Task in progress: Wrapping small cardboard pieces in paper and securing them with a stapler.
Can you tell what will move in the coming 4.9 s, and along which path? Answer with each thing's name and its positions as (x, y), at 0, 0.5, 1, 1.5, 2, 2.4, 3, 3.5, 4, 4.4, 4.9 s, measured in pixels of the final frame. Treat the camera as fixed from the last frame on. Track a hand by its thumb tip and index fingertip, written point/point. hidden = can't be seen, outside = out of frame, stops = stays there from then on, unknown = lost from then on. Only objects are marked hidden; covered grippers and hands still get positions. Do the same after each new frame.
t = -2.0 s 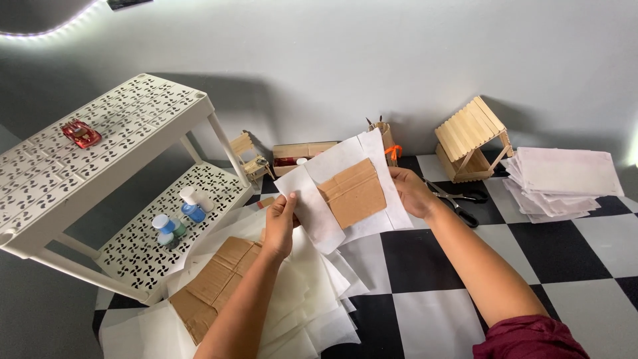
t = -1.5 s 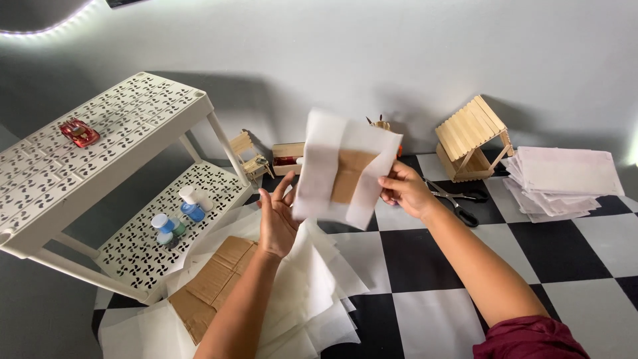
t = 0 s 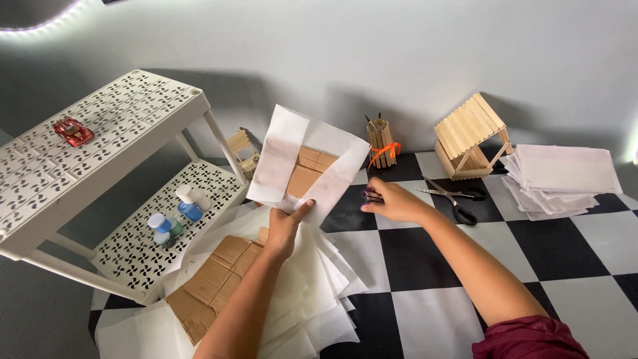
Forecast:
cardboard piece wrapped in white paper: (308, 168) (328, 172) (326, 172) (325, 173) (315, 170) (326, 188) (344, 195) (342, 188) (359, 190) (360, 190) (337, 175)
purple and silver stapler: (374, 196) hidden hidden hidden (390, 186) (413, 192) stops
left hand: (313, 205)/(303, 194) (330, 214)/(316, 197) (331, 212)/(314, 193) (327, 210)/(309, 191) (301, 189)/(294, 191) (300, 195)/(293, 190) (328, 216)/(326, 192) (330, 216)/(320, 191) (341, 227)/(338, 196) (345, 234)/(338, 206) (312, 211)/(306, 196)
right hand: (365, 209)/(370, 195) (337, 212)/(345, 226) (341, 207)/(348, 222) (355, 189)/(362, 206) (381, 192)/(391, 179) (374, 201)/(367, 203) (345, 228)/(356, 233) (343, 230)/(339, 231) (347, 217)/(344, 220) (351, 214)/(346, 217) (352, 224)/(343, 226)

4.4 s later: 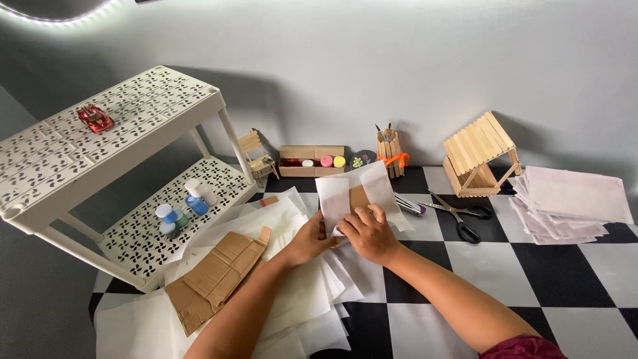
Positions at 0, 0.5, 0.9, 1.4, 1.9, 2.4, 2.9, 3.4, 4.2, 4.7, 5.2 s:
cardboard piece wrapped in white paper: (358, 199) (338, 183) (319, 187) (325, 187) (343, 201) (342, 200) (375, 228) (378, 227) (380, 231) (382, 228) (385, 218)
left hand: (340, 242)/(336, 214) (309, 216)/(306, 201) (288, 204)/(278, 182) (312, 207)/(287, 182) (316, 220)/(310, 207) (315, 216)/(307, 220) (345, 249)/(347, 247) (346, 249)/(345, 254) (355, 254)/(359, 253) (356, 249)/(334, 219) (357, 243)/(342, 215)
right hand: (346, 222)/(341, 225) (346, 232)/(337, 233) (391, 201)/(380, 191) (363, 208)/(359, 208) (368, 200)/(376, 201) (384, 190)/(384, 190) (416, 249)/(414, 250) (411, 247)/(411, 250) (407, 250)/(409, 253) (407, 249)/(423, 233) (413, 240)/(425, 226)

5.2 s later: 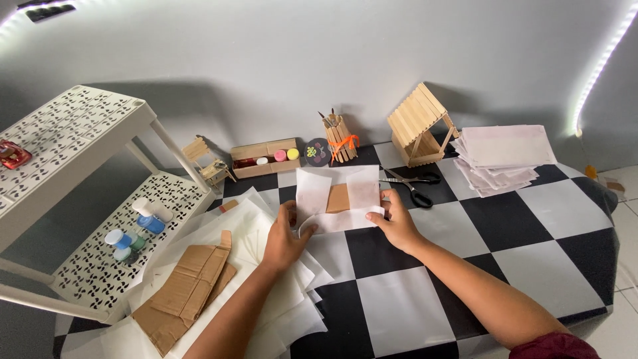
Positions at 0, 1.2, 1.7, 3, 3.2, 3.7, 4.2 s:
cardboard piece wrapped in white paper: (338, 199) (294, 175) (295, 182) (315, 192) (329, 198) (340, 198) (343, 193)
purple and silver stapler: (361, 183) (361, 183) (374, 198) (359, 237) (359, 238) (357, 242) (362, 230)
left hand: (314, 229)/(295, 205) (295, 216)/(293, 205) (313, 225)/(306, 215) (328, 231)/(324, 225) (338, 234)/(331, 224) (344, 238)/(337, 231) (324, 224)/(320, 212)
right hand: (368, 215)/(377, 200) (380, 200)/(377, 179) (374, 210)/(381, 192) (345, 244)/(345, 226) (346, 241)/(352, 237) (346, 245)/(356, 246) (353, 234)/(363, 225)

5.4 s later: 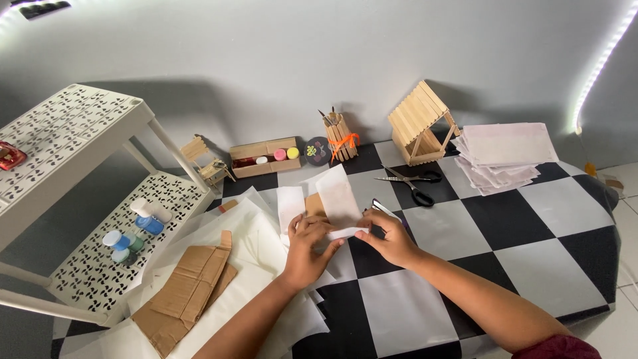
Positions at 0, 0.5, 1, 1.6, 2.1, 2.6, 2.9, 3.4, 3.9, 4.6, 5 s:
cardboard piece wrapped in white paper: (319, 206) (319, 208) (332, 192) (315, 205) (320, 207) (327, 202) (315, 199) (311, 194) (318, 196) (309, 195) (309, 196)
purple and silver stapler: (385, 210) (385, 210) (385, 210) (385, 210) (385, 210) (379, 212) (376, 212) (369, 221) (372, 236) (373, 230) (392, 205)
left hand: (345, 241)/(338, 235) (338, 234)/(331, 236) (360, 265)/(358, 255) (337, 222)/(334, 236) (341, 224)/(337, 237) (333, 224)/(328, 229) (322, 218)/(314, 220) (319, 216)/(314, 221) (326, 219)/(321, 224) (317, 215)/(309, 206) (300, 214)/(277, 199)
right hand: (356, 232)/(357, 228) (360, 229)/(353, 231) (378, 206)/(375, 209) (362, 227)/(366, 213) (361, 221)/(363, 233) (365, 215)/(368, 225) (379, 200)/(375, 206) (359, 227)/(360, 209) (358, 223)/(357, 226) (360, 220)/(353, 209) (385, 210)/(382, 191)

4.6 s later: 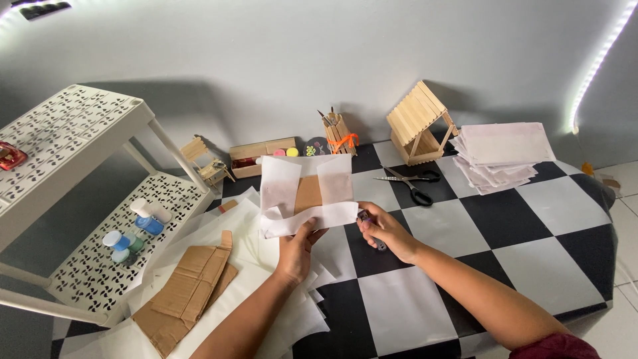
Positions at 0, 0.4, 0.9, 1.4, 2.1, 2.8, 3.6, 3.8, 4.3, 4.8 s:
cardboard piece wrapped in white paper: (308, 195) (309, 196) (338, 213) (348, 213) (352, 210) (335, 205) (330, 216) (328, 214) (329, 215) (342, 201)
purple and silver stapler: (372, 229) (391, 205) (405, 207) stops
left hand: (316, 215)/(309, 207) (299, 214)/(276, 199) (314, 215)/(300, 197) (330, 230)/(323, 212) (349, 243)/(335, 213) (311, 224)/(285, 196) (338, 233)/(334, 233) (342, 237)/(338, 227) (340, 230)/(334, 228) (323, 221)/(302, 201)
right hand: (359, 220)/(352, 209) (384, 210)/(381, 191) (369, 227)/(355, 229) (350, 244)/(349, 245) (348, 237)/(349, 226) (371, 219)/(370, 217) (360, 244)/(355, 231) (361, 227)/(361, 227) (363, 226)/(361, 227) (376, 203)/(373, 203)

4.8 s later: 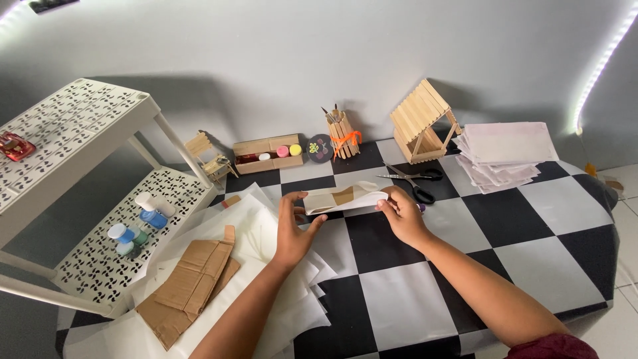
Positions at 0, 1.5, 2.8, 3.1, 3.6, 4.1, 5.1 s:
cardboard piece wrapped in white paper: (344, 197) (339, 198) (343, 202) (326, 184) (347, 191) (360, 197) (348, 197)
purple and silver stapler: (417, 205) (417, 205) hidden (391, 202) (362, 236) (359, 239) (384, 224)
left hand: (325, 217)/(304, 197) (324, 218)/(323, 218) (329, 235)/(319, 220) (323, 218)/(310, 205) (354, 231)/(335, 208) (361, 236)/(346, 215) (352, 263)/(327, 202)
right hand: (378, 200)/(376, 200) (374, 209)/(382, 215) (387, 193)/(390, 187) (380, 210)/(391, 193) (345, 245)/(350, 241) (347, 243)/(360, 255) (374, 208)/(374, 210)

